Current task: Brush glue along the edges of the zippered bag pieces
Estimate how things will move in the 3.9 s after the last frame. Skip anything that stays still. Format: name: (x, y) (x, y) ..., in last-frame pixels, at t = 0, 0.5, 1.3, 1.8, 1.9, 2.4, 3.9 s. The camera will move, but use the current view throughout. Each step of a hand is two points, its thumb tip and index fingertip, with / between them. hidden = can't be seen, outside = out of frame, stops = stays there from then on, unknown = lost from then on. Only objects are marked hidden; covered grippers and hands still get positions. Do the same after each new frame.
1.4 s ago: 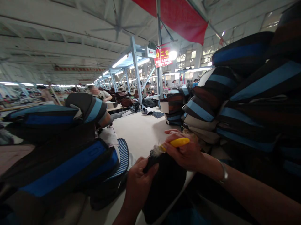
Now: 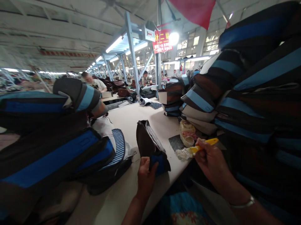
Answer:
yellow-handled glue brush: (197, 149) (171, 138) (194, 135) (197, 131) (186, 144) (188, 140) (165, 137)
black bag piece with blue stripe: (151, 150) (158, 161) (160, 160) (160, 157) (159, 157) (160, 157) (164, 180)
left hand: (156, 162)/(155, 160) (165, 163)/(164, 168) (165, 162)/(164, 166) (173, 167)/(176, 162) (174, 167)/(176, 165) (176, 171)/(178, 169) (154, 162)/(158, 156)
right hand: (198, 139)/(201, 145) (167, 132)/(170, 138) (184, 137)/(185, 140) (187, 131)/(189, 136) (180, 140)/(184, 146) (177, 145)/(183, 150) (163, 132)/(165, 136)

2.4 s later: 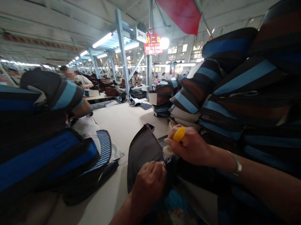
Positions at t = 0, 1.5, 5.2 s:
yellow-handled glue brush: (174, 140) (153, 138) (231, 148)
black bag piece with blue stripe: (149, 159) (152, 180) (149, 116)
black bag piece with blue stripe: (35, 159) (35, 159) (156, 174)
left hand: (163, 171)/(166, 169) (142, 163)/(147, 157) (126, 158)/(124, 166)
right hand: (164, 145)/(169, 149) (151, 132)/(153, 137) (229, 144)/(225, 144)

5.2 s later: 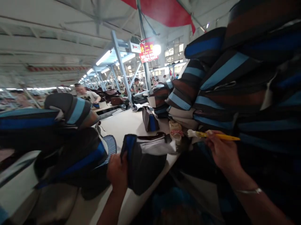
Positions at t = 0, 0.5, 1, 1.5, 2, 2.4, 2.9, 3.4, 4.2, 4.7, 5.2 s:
yellow-handled glue brush: (212, 136) (178, 130) (179, 138) (181, 130) (161, 122) (163, 125) (175, 119) (164, 130) (159, 148) (150, 146) (147, 121)
black bag piece with blue stripe: (145, 161) (136, 153) (141, 148) (145, 143) (148, 144) (150, 145) (150, 145) (153, 145) (140, 152) (138, 155) (144, 156)
left hand: (123, 152)/(122, 159) (125, 162)/(125, 162) unknown
right hand: (208, 132)/(208, 133) (175, 132)/(174, 133) (177, 138)/(176, 138) (178, 127)/(180, 131) (156, 123)/(159, 127) (159, 127)/(161, 129) (167, 121)/(169, 126) (161, 132)/(167, 135) (160, 138)/(161, 141) (153, 134)/(153, 140) (143, 122)/(144, 126)

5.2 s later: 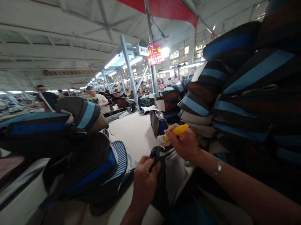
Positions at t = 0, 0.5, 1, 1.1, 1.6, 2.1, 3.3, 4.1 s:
yellow-handled glue brush: (173, 133) (165, 143) (207, 140) (202, 150) (190, 160) (188, 150) (183, 156) (181, 158)
black bag piece with blue stripe: (170, 178) (169, 179) (174, 177) (172, 174) (162, 179) (164, 174) (166, 176) (166, 172)
left hand: (159, 162)/(162, 163) (157, 161)/(159, 160) (153, 138)/(154, 136) (154, 138)/(155, 135) (166, 212)/(154, 186) (168, 181)/(170, 184) (168, 181)/(169, 181) (177, 183)/(179, 181)
right hand: (167, 134)/(168, 139) (163, 139)/(165, 145) (209, 133)/(211, 140) (204, 143)/(208, 151) (193, 151)/(195, 159) (179, 149)/(182, 153) (174, 157)/(181, 162) (173, 159)/(180, 164)

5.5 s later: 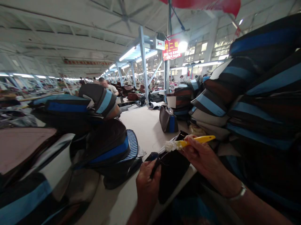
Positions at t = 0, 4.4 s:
yellow-handled glue brush: (189, 142) (254, 155)
black bag piece with blue stripe: (170, 167) (166, 119)
black bag piece with blue stripe: (103, 145) (161, 153)
left hand: (159, 168)/(159, 160) (179, 177)/(180, 177)
right hand: (188, 138)/(186, 141) (246, 151)/(243, 151)

